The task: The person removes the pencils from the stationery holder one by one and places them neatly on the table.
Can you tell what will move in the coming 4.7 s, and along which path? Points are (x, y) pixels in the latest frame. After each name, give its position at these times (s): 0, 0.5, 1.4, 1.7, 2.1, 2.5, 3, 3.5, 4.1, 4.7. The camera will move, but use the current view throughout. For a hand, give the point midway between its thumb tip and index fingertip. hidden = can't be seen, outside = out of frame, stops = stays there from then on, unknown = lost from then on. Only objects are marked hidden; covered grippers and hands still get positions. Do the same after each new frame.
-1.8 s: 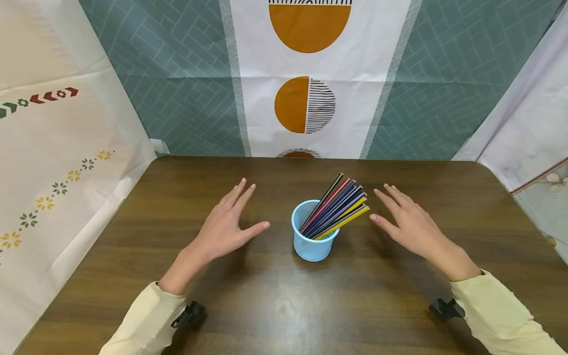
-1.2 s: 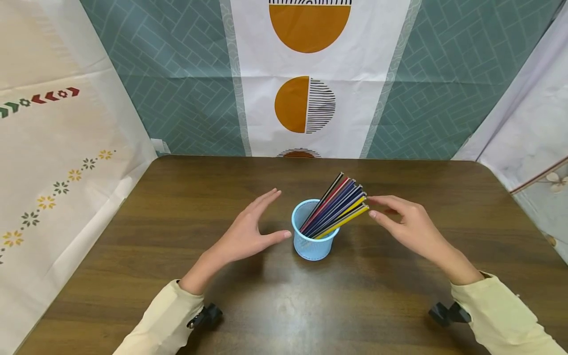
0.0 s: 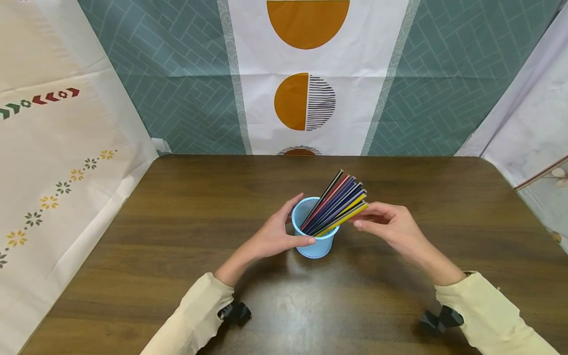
yellow pencil: (342, 222) (342, 222) (342, 219) (344, 218) (347, 215) (354, 208) (360, 198) (362, 182) (369, 188) (375, 193)
right hand: (352, 220) (347, 220) (345, 216) (348, 218) (354, 214) (363, 203) (370, 190) (369, 167) stops

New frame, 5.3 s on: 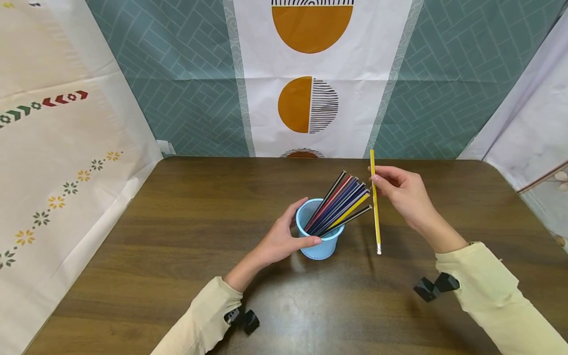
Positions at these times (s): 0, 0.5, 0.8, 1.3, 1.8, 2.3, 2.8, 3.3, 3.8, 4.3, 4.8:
yellow pencil: (375, 202) (379, 210) (372, 216) (367, 222) (364, 226) (363, 228) (363, 229) (367, 237) stops
right hand: (368, 175) (368, 183) (365, 188) (362, 196) (358, 203) (357, 205) (357, 205) (358, 206) (359, 207) (358, 213) (352, 224)

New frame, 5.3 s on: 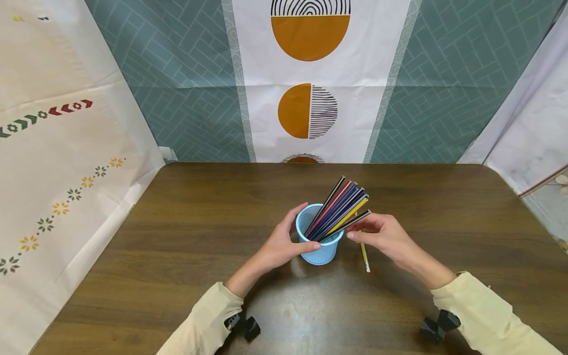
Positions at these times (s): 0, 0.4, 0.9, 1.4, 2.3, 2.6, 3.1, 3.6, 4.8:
black pencil: (344, 227) (344, 228) (344, 228) (344, 227) (345, 224) (345, 220) (348, 213) (352, 196) (370, 200)
right hand: (345, 231) (344, 229) (342, 229) (344, 231) (342, 227) (341, 224) (344, 215) (350, 192) (364, 185)

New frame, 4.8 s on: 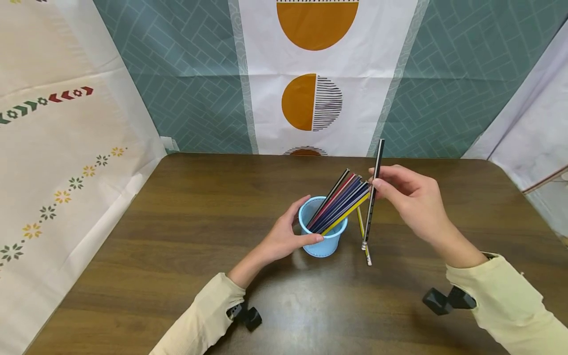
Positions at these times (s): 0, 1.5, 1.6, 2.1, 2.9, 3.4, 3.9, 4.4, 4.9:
black pencil: (374, 194) (377, 211) (377, 212) (376, 219) (372, 226) (371, 227) stops
right hand: (369, 179) (372, 187) (372, 188) (370, 197) (366, 204) stops

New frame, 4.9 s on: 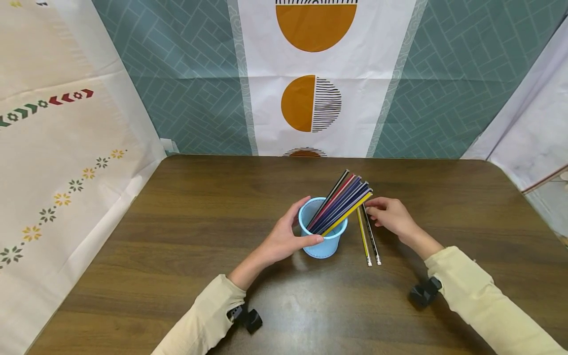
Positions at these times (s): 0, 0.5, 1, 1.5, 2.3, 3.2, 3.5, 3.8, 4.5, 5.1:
yellow pencil: (346, 215) (346, 215) (346, 215) (346, 215) (347, 216) (351, 213) (355, 212) (358, 210) (374, 184) (390, 179)
right hand: (365, 208) (361, 207) (353, 214) (351, 219) (346, 215) (351, 211) (356, 211) (361, 209) (377, 182) (392, 170)

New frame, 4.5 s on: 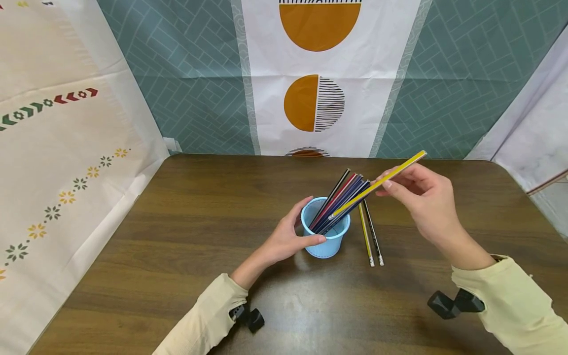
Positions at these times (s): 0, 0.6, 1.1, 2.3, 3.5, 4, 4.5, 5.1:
yellow pencil: (377, 184) (394, 179) (394, 187) (391, 201) (388, 219) (384, 223) (383, 228) (382, 229)
right hand: (380, 183) (396, 170) (392, 171) (386, 180) (382, 195) (378, 202) (375, 207) (375, 209)

